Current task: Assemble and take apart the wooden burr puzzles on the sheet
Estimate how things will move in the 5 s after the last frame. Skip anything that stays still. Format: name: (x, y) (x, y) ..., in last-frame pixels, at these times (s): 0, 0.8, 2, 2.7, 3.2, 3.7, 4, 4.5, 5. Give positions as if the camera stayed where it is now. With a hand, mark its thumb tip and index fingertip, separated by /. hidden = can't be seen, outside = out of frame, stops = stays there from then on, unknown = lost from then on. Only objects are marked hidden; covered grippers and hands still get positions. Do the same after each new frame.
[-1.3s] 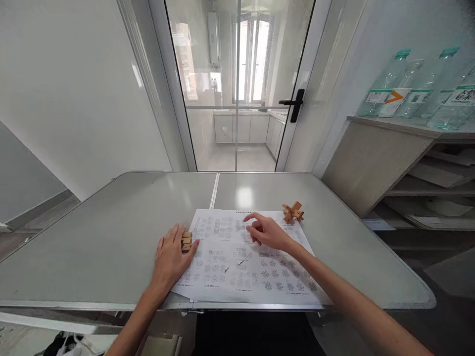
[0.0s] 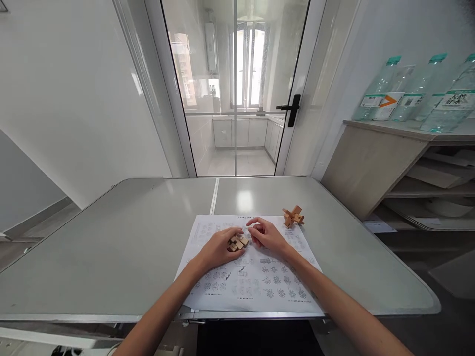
light wooden burr puzzle: (237, 242) (237, 234) (241, 229) stops
left hand: (243, 252)/(246, 235) (235, 241)/(227, 230) (240, 235)/(237, 218) (245, 240)/(243, 221) stops

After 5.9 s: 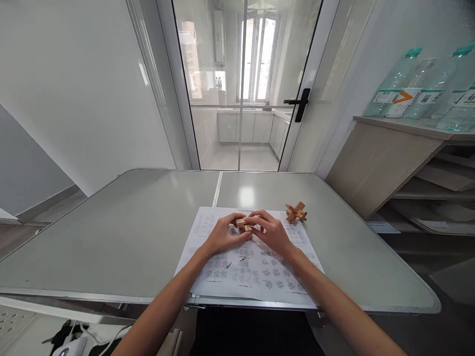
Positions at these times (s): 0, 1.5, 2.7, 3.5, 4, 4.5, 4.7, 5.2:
light wooden burr puzzle: (246, 225) (245, 225) (246, 227) (247, 228) (236, 211) stops
light wooden puzzle piece: hidden hidden hidden hidden (247, 234) (247, 230) (250, 223) (263, 217)
left hand: (251, 233)/(250, 219) (250, 236)/(248, 216) (250, 236)/(250, 220) (251, 239)/(250, 223) (244, 220)/(236, 205) stops
right hand: (251, 226)/(245, 222) (253, 219)/(249, 222) (253, 221)/(252, 224) (253, 221)/(251, 225) (249, 228)/(251, 226) (248, 232)/(249, 231) (251, 223)/(252, 224) (268, 205)/(264, 213)

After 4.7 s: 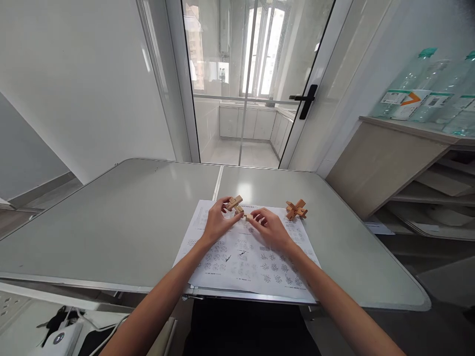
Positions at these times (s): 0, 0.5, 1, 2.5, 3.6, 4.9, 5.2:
light wooden burr puzzle: (235, 205) (236, 205) (238, 207) (242, 209) (244, 216) stops
light wooden puzzle piece: (249, 218) (262, 212) (260, 212) (250, 211) hidden hidden hidden
left hand: (242, 213)/(235, 200) (243, 215)/(235, 200) (245, 217)/(238, 202) (246, 221)/(240, 203) (244, 227)/(248, 209) (249, 230)/(248, 212) (250, 229)/(247, 208)
right hand: (250, 218)/(250, 219) (268, 201)/(263, 209) (255, 215)/(253, 212) (254, 214)/(252, 208) (250, 220)/(246, 216) (249, 222)/(247, 217) (255, 212)/(252, 209)

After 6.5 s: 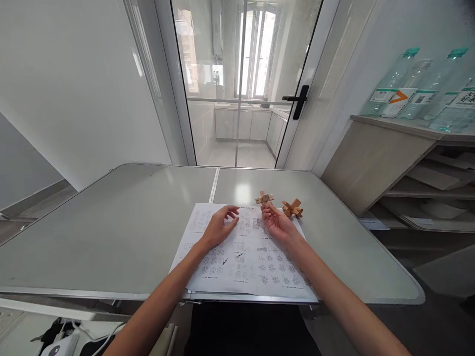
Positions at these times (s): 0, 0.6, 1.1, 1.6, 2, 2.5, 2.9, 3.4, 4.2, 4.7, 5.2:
light wooden burr puzzle: (264, 200) (276, 203) stops
left hand: (239, 218)/(240, 209) (238, 219)/(241, 217) (238, 228)/(244, 227) stops
right hand: (267, 203)/(270, 202) (269, 203)/(274, 206) (263, 208)/(267, 211) (262, 208)/(268, 211) (262, 207)/(268, 210) (262, 208)/(267, 211) (262, 207)/(267, 211) (263, 208)/(268, 211) (263, 207)/(269, 210) (291, 197)/(291, 209) (289, 200)/(292, 208)

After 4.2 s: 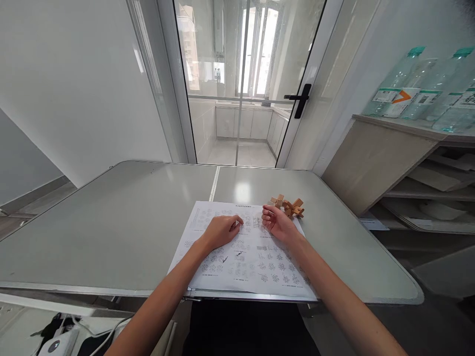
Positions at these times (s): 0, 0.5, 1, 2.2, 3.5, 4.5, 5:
dark wooden burr puzzle: (294, 209) (295, 206) (296, 206) (299, 201) (255, 217) (251, 218) (247, 222)
left hand: (238, 226)/(242, 226) (237, 226)/(242, 226) (238, 226)/(242, 226) (238, 226)/(242, 226) (236, 220)/(239, 217) (248, 224)/(247, 207) (252, 232)/(248, 211)
right hand: (263, 206)/(269, 209) (291, 196)/(291, 209) (289, 199)/(292, 207) (286, 197)/(285, 211) (249, 226)/(259, 236) (249, 230)/(256, 238) (247, 233)/(258, 240)

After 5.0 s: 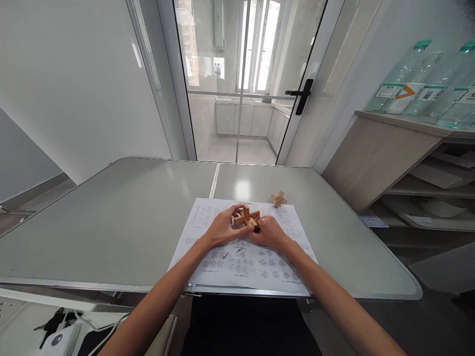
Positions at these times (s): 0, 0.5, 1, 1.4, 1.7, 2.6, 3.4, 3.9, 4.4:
dark wooden burr puzzle: (246, 219) (244, 217) (239, 210) (240, 210) (240, 213) stops
left hand: (251, 228)/(247, 208) (251, 227)/(245, 209) (247, 218)/(238, 201) (244, 214)/(240, 200) (244, 213)/(241, 201) (251, 227)/(242, 203) stops
right hand: (247, 230)/(258, 237) (249, 228)/(260, 234) (247, 223)/(249, 224) (246, 221)/(245, 219) (248, 214)/(248, 217) (249, 214)/(249, 218) (249, 216)/(248, 218) stops

